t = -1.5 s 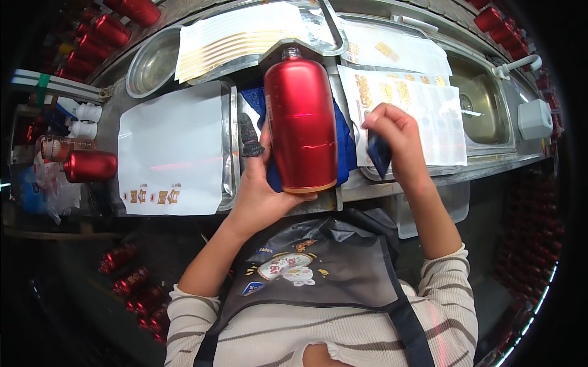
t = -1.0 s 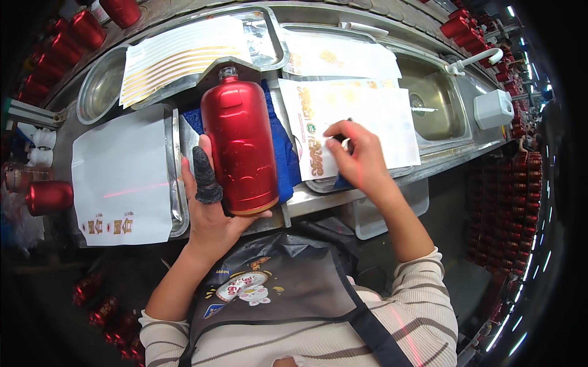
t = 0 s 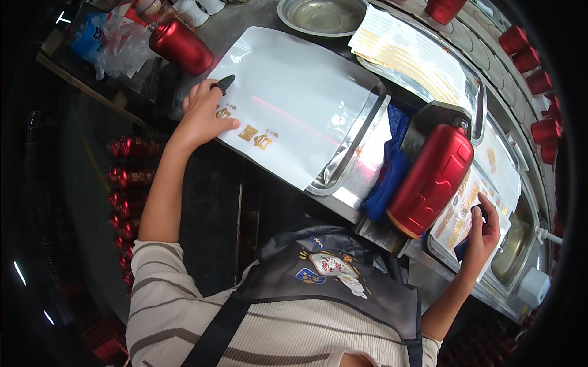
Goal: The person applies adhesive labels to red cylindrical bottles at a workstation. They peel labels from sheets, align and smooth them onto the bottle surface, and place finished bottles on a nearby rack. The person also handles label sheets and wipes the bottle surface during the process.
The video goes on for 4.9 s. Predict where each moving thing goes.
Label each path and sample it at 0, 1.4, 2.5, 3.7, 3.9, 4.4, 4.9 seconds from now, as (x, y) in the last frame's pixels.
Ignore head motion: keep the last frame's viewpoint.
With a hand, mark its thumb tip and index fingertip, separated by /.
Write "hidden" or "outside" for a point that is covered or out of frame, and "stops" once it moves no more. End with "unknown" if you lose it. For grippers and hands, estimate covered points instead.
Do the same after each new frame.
dark blue scraper card: (467, 240) (454, 245) (456, 254) (409, 239) (438, 246) (462, 222) (432, 228)
gold Chinese character decal: (255, 137) (259, 135) (262, 136) (356, 69) (325, 20) (298, 21) (454, 200)
left hand: (234, 124)/(221, 96) (261, 133)/(255, 133) (253, 116)/(248, 112) (343, 43)/(334, 31) (317, 4)/outside (295, 6)/(286, 1) (424, 164)/(441, 140)
right hand: (477, 209)/(481, 194) (463, 211)/(468, 198) (468, 223)/(472, 204) (409, 187)/(422, 147) (440, 200)/(450, 166) (455, 218)/(465, 198) (403, 225)/(450, 186)

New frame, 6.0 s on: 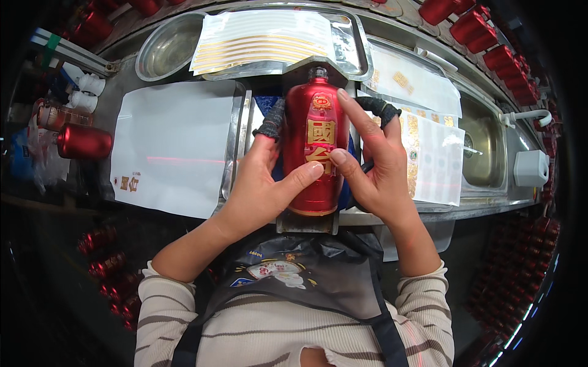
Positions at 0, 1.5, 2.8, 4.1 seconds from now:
dark blue scraper card: (365, 174) hidden hidden (355, 208)
left hand: (319, 171)/(292, 112) (322, 163)/(300, 121) (318, 100)/(303, 100) (313, 159)/(290, 133)
right hand: (334, 154)/(340, 101) (322, 157)/(331, 98) (328, 106)/(336, 95) (333, 156)/(350, 112)

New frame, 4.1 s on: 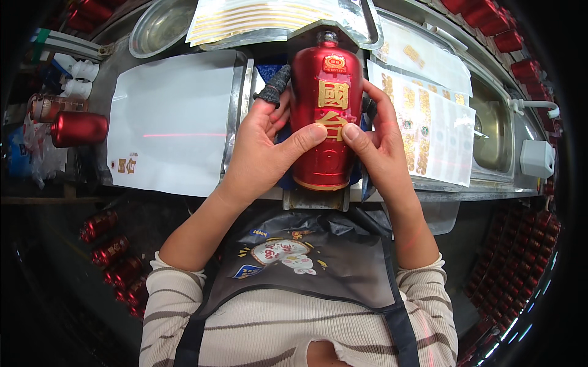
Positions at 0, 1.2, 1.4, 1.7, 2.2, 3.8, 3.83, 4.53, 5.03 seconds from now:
dark blue scraper card: (367, 183) (331, 84) (332, 178) (370, 134) (380, 132) (319, 91) (321, 116) (395, 115) (460, 165)
left hand: (322, 128)/(296, 102) (317, 134)/(297, 96) (300, 123)/(295, 90) (322, 128)/(300, 94) (333, 158)/(330, 132) (295, 182)/(297, 153) (285, 173)/(284, 142) (318, 124)/(297, 85) (287, 115)/(283, 87)
right hand: (343, 126)/(360, 81) (351, 97)/(348, 88) (343, 199)/(335, 192) (371, 124)/(386, 111) (393, 118)/(389, 111) (331, 112)/(322, 107) (333, 133)/(323, 129) (393, 115)/(400, 105) (451, 139)/(473, 137)

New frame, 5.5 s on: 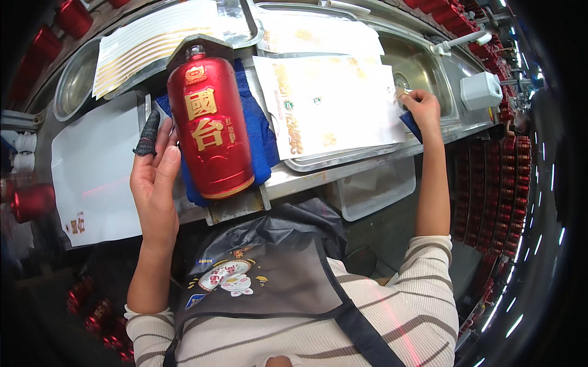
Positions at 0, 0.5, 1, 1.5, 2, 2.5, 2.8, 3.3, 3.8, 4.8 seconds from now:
dark blue scraper card: (411, 124) (421, 228) (312, 196) (302, 187) (299, 187) (297, 187) (296, 187) (291, 186) (288, 185) (293, 179)
gold Chinese character decal: (202, 110) (202, 110) (202, 110) (202, 110) (202, 110) (202, 110) (202, 110) (204, 109) (204, 109) (211, 103)
gold patterned band decal with green emblem: (397, 96) (282, 246) (217, 180) (216, 166) (215, 165) (217, 166) (217, 166) (218, 165) (214, 167) (211, 168)
left hand: (169, 148)/(164, 119) (306, 172)/(303, 141) (174, 187)/(161, 159) (172, 171)/(161, 143) (177, 165)/(174, 158) (185, 160)/(183, 153) (186, 159)/(184, 154) (197, 161)/(178, 124) (211, 160)/(192, 122) (202, 166)/(192, 127)
right hand: (402, 98)/(407, 101) (370, 186)/(381, 170) (272, 164)/(280, 160) (264, 148)/(271, 149) (262, 148)/(269, 150) (258, 149)/(267, 150) (258, 150)/(266, 150) (258, 146)/(264, 125) (244, 144)/(259, 121) (257, 157)/(263, 118)

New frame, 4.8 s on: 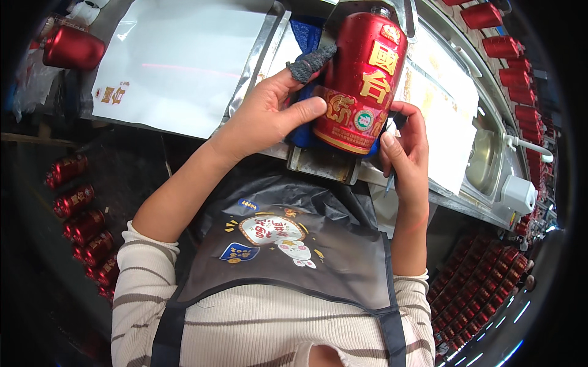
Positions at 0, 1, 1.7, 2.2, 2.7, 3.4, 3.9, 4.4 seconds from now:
red metallic bottle: (361, 83) (362, 80) (363, 80) (363, 79) (373, 84) (366, 82) (370, 80) (370, 76)
dark blue scraper card: (391, 172) (387, 153) (383, 152) (353, 162) (342, 220) (392, 148) (315, 141) (372, 161)
gold patterned band decal with green emblem: (358, 118) (360, 120) (361, 119) (362, 118) (373, 122) (369, 121) (371, 119) (385, 126)
left hand: (330, 109)/(330, 67) (347, 123)/(335, 70) (340, 140)/(330, 97) (318, 156)/(318, 91) (357, 148)/(368, 70) (354, 116)/(341, 61) (284, 97)/(285, 35) (336, 150)/(391, 87)
right hand: (378, 135)/(390, 105) (400, 142)/(417, 134) (376, 169)/(379, 156) (378, 171)/(382, 146) (344, 214)/(322, 191) (378, 147)/(400, 136) (325, 160)/(320, 148) (368, 172)/(382, 159)

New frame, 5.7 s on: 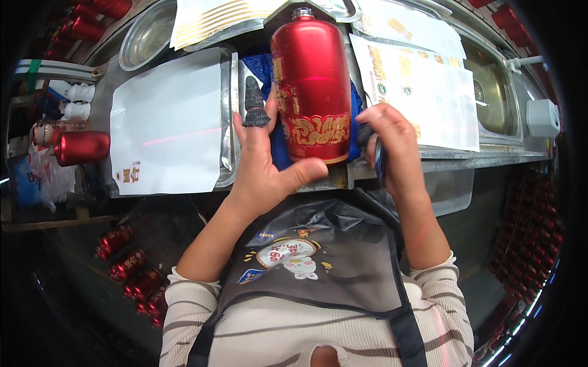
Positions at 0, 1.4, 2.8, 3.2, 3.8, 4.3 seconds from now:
red metallic bottle: (311, 90) (315, 88) (313, 90) (329, 85) (345, 64) (210, 271)
dark blue scraper card: (379, 158) (374, 126) (371, 116) (387, 172) hidden hidden
gold Chinese character decal: (279, 73) (324, 64) (341, 62) (343, 69) (353, 48) (210, 283)
gold patterned band decal with green emblem: (316, 131) (331, 129) (315, 128) (326, 121) (343, 88) (242, 292)
left hand: (319, 157)/(277, 95) (324, 162)/(315, 120) (316, 156)/(280, 93) (290, 33)/(272, 47) outside/(309, 2) (177, 274)/(174, 271)
right hand: (369, 114)/(365, 114) (364, 133)/(379, 119) (370, 107)/(377, 97) (363, 142)/(374, 96) (342, 119)/(358, 65) (287, 219)/(227, 179)

